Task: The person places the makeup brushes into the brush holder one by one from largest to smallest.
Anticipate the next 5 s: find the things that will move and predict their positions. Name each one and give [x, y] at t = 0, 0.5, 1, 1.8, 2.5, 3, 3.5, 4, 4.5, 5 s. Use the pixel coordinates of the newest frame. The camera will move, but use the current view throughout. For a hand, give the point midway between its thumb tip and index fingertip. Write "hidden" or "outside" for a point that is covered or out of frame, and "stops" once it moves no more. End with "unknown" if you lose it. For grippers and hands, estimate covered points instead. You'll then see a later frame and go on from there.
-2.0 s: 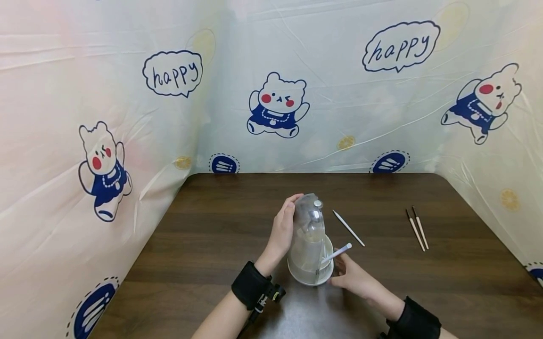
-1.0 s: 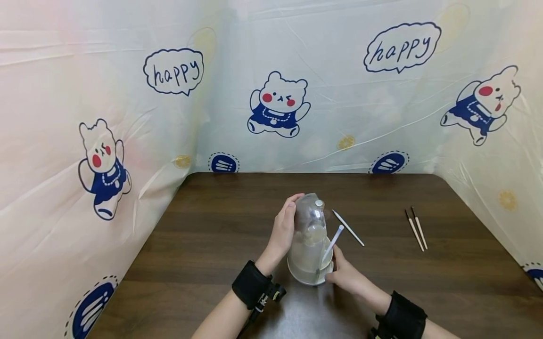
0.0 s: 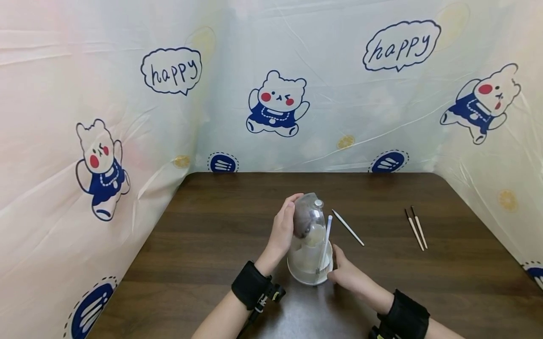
cream makeup brush with dark tip: [418, 227] [418, 227] [418, 227] [418, 227] [418, 227] [418, 223] [425, 224] [425, 219] [393, 190] [356, 195]
right hand: [324, 260] [323, 260] [341, 225] [406, 210] [416, 224] [419, 225] [426, 229] [423, 221] [387, 189] [350, 197]

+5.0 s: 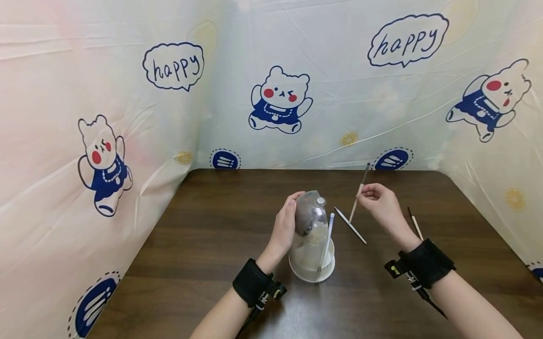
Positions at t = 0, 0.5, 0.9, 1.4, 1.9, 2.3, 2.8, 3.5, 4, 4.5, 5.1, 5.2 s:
cream makeup brush with dark tip: [359, 193] [335, 212] [331, 230] [334, 236] [332, 237] [331, 238] [330, 237] hidden hidden hidden hidden hidden
right hand: [353, 195] [328, 217] [325, 235] [328, 242] [325, 243] [327, 245] [320, 261] [322, 254] [338, 229] [376, 204] [411, 215] [412, 217]

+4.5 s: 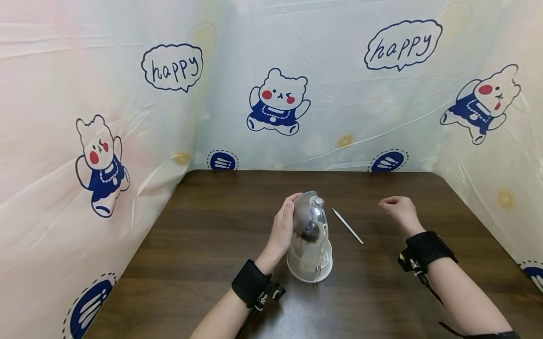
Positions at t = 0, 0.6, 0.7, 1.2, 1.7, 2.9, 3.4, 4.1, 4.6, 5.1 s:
cream makeup brush with dark tip: [413, 228] [413, 228] [413, 228] [411, 226] [412, 227] [372, 200] [341, 211] [330, 229] [328, 244] [326, 252]
right hand: [373, 205] [407, 215] [408, 217] [406, 227] [409, 228] [365, 198] [334, 210] [321, 233] [319, 250] [315, 257]

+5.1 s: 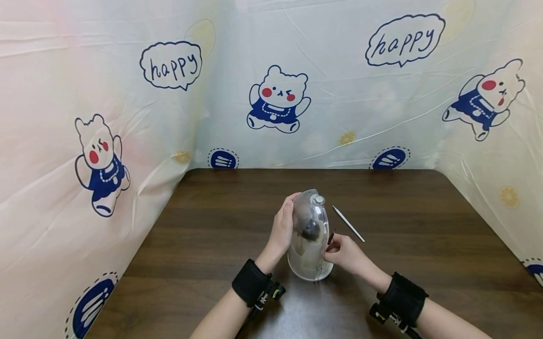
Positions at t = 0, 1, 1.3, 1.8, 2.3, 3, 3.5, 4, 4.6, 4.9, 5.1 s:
right hand: [316, 255] [322, 256] [322, 256] [327, 256] [345, 233] [354, 210] [347, 216] [340, 220] stops

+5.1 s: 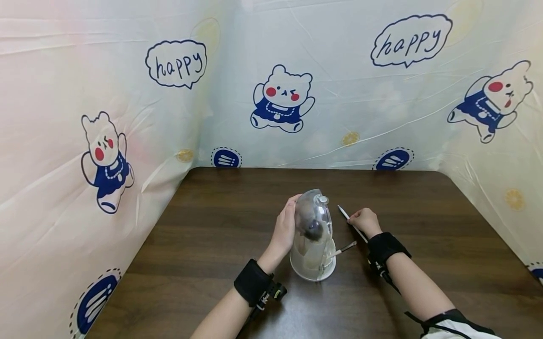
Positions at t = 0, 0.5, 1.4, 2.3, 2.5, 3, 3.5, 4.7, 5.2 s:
slim pale lavender makeup brush: [352, 223] [364, 209] [360, 203] [341, 237] [340, 241] [337, 249] [335, 258] stops
right hand: [344, 223] [354, 207] [351, 199] [331, 240] [328, 246] [325, 256] [322, 263] stops

